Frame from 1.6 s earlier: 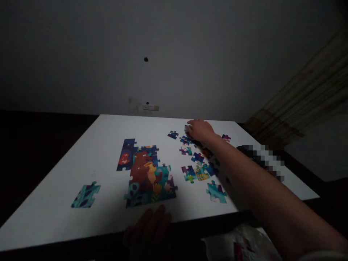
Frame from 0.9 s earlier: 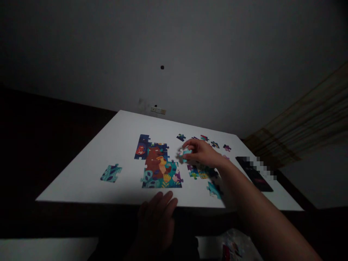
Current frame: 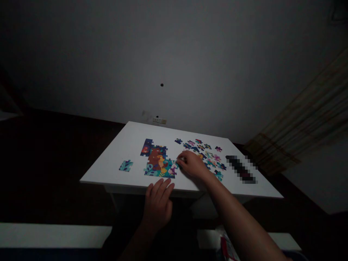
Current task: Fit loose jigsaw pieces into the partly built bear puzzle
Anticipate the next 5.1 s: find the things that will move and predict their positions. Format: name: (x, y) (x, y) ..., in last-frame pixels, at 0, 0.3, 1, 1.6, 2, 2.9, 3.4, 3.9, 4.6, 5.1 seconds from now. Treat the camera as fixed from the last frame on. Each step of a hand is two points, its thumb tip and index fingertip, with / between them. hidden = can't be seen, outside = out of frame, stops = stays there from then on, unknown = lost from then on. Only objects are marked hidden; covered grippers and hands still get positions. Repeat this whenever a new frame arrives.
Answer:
teal patterned jigsaw piece: (205, 179) (205, 179) (205, 179) (205, 179) (205, 179) (205, 179) (205, 179) (205, 179) (204, 178) (185, 165)
right hand: (178, 160)/(178, 159) (210, 165)/(207, 163) (226, 169)/(222, 169) (222, 171)/(219, 171) (222, 171)/(219, 171) (222, 172)/(228, 183) (237, 173)/(237, 184) (226, 171)/(232, 183) (205, 183)/(206, 176) (188, 164)/(189, 164)

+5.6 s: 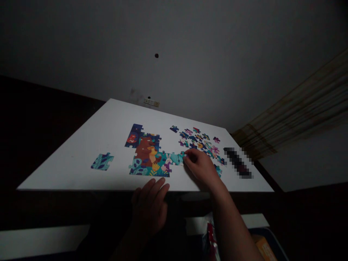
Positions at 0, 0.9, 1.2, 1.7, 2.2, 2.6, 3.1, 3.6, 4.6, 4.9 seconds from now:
purple, white and teal jigsaw piece: (184, 144) (184, 144) (184, 144) (184, 144) (184, 143) (184, 169) (182, 171) (183, 170) (174, 170) (174, 170)
right hand: (185, 158)/(184, 156) (195, 160)/(191, 154) (198, 167)/(192, 159) (198, 152)/(191, 149) (187, 145)/(184, 138) (185, 169)/(184, 162) (186, 171)/(188, 170) (187, 170)/(188, 168) (181, 168)/(181, 172) (181, 168)/(181, 171)

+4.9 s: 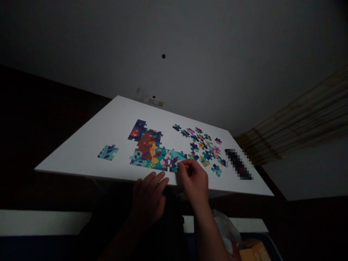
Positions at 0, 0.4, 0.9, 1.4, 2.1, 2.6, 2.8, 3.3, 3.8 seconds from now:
purple, white and teal jigsaw piece: (174, 165) (172, 166) (169, 164) (166, 163) (164, 161) (170, 164) stops
right hand: (181, 163)/(180, 166) (178, 163)/(177, 165) (177, 163)/(175, 165) (172, 164)/(171, 162) (171, 170)/(165, 161) (198, 164)/(191, 157) (222, 154)/(216, 150) (220, 156)/(214, 152) (227, 158)/(223, 152)

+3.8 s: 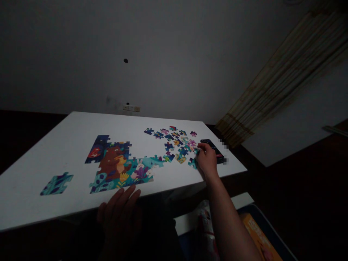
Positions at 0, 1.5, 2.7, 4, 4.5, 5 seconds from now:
white rabbit jigsaw piece: (185, 141) (188, 140) (153, 175) (152, 174) stops
right hand: (201, 151)/(197, 145) (186, 142)/(184, 136) (160, 171)/(165, 169) (158, 172)/(156, 168) stops

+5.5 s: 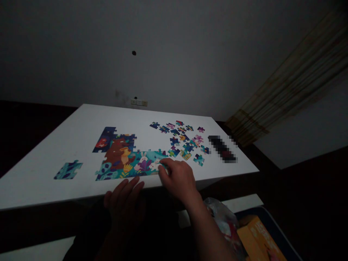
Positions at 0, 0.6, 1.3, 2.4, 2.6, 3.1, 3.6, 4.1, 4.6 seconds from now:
right hand: (161, 166)/(160, 163) (161, 166)/(160, 163) (161, 165)/(160, 164) (175, 155)/(177, 149) (177, 156)/(178, 149) (181, 156)/(176, 153) (181, 157)/(176, 154) (180, 155)/(177, 151) (178, 154)/(177, 155)

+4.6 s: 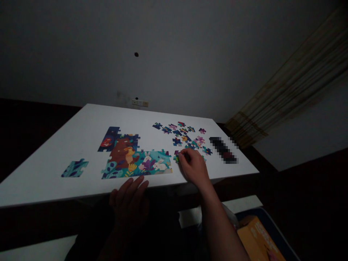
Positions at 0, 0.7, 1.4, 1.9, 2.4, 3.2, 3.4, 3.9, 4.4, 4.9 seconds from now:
right hand: (180, 155)/(179, 156) (179, 155)/(178, 154) (178, 155)/(175, 156) (178, 156)/(177, 160) (180, 156)/(179, 164) stops

